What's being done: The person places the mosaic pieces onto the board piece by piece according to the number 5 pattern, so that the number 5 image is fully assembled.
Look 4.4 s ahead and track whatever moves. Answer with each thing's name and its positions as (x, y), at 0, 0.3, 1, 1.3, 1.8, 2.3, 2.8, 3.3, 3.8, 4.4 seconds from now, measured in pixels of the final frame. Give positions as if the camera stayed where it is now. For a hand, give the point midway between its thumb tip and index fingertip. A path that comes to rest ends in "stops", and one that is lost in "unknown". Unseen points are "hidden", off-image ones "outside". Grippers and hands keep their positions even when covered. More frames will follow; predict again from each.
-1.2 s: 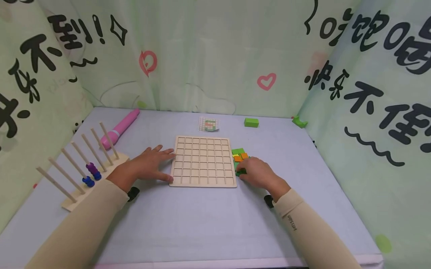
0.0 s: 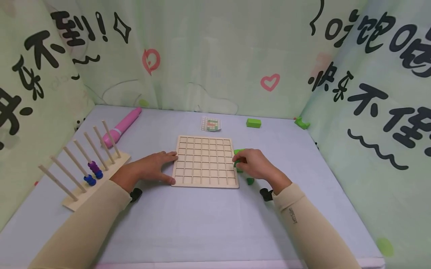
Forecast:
dark green quarter-circle tile: (236, 163) (225, 157) (201, 145) (198, 147) stops
right hand: (240, 163) (230, 155) (208, 143) (206, 143) (206, 144) (207, 144) (222, 144) (243, 152) (244, 158) (245, 159)

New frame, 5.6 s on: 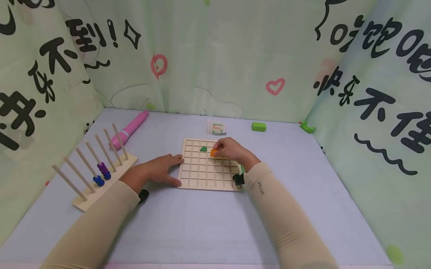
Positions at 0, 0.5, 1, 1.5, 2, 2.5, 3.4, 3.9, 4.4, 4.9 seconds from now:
orange square tile: (213, 152) (204, 153) stops
orange square tile: (252, 160) (252, 160) (252, 160) (252, 160) hidden hidden (252, 160) (253, 160) (252, 159) (242, 158)
right hand: (219, 153) (211, 152) (210, 153) (210, 153) (217, 154) (241, 152) (256, 158) (257, 160) (257, 159) (246, 157)

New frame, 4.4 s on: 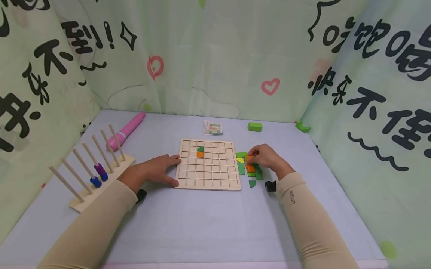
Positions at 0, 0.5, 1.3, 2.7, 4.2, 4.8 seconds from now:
orange square tile: (249, 158) (239, 157) (214, 158) (199, 160) stops
right hand: (253, 158) (243, 157) (220, 157) (206, 159) (247, 160) (255, 168)

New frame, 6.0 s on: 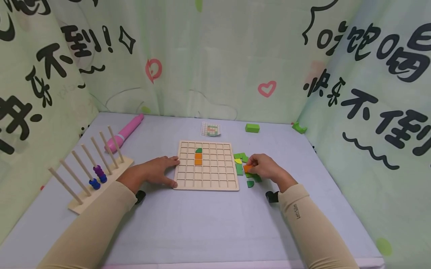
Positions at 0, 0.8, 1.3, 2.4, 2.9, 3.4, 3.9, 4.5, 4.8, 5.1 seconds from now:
orange square tile: (248, 168) (225, 163) (213, 159) (206, 162) stops
right hand: (252, 168) (230, 163) (218, 158) (212, 161) (212, 161) (222, 156) (240, 160) (251, 167) stops

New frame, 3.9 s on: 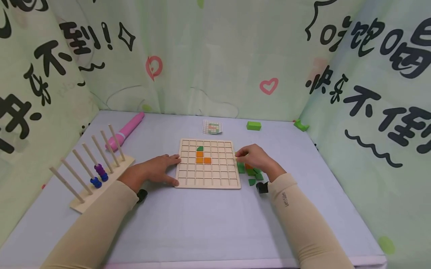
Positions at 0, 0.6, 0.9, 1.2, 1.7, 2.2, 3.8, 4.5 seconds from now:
orange square tile: (249, 167) (249, 167) (249, 165) (250, 165) (245, 161) (229, 159) (215, 161) (215, 161)
right hand: (242, 158) (253, 165) (253, 165) (254, 164) (249, 161) (234, 159) (221, 159) (226, 157)

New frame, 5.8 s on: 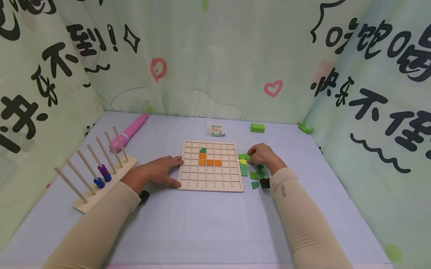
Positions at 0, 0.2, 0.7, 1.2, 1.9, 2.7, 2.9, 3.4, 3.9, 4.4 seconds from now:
light green square tile: (249, 159) (249, 159) (249, 158) (241, 154) (213, 151) stops
right hand: (253, 156) (254, 158) (254, 158) (245, 153) (220, 148) (217, 149) (217, 149) (221, 148) (238, 150) (250, 154)

